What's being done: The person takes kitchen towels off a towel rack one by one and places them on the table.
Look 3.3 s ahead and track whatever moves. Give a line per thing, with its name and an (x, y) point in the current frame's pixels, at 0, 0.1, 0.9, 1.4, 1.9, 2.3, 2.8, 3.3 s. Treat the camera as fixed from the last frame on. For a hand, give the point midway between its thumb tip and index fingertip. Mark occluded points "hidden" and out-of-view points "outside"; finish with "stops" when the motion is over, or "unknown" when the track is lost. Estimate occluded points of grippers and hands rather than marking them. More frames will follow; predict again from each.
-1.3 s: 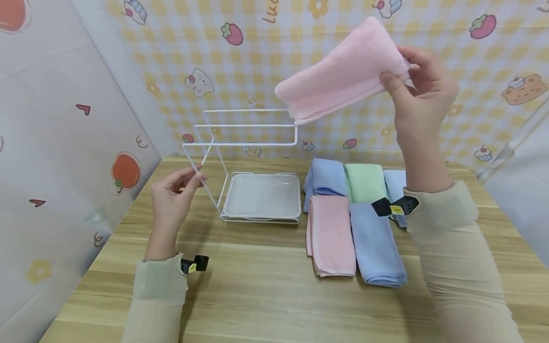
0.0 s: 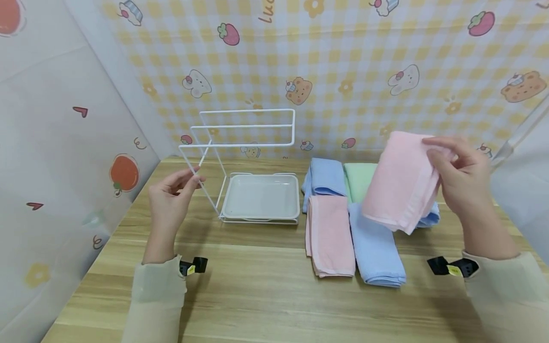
folded pink towel: (403, 182) (403, 189) (446, 229) (437, 253) (424, 248) stops
right hand: (425, 146) (424, 154) (462, 192) (438, 216) (422, 211) (426, 217) (425, 225) (423, 225)

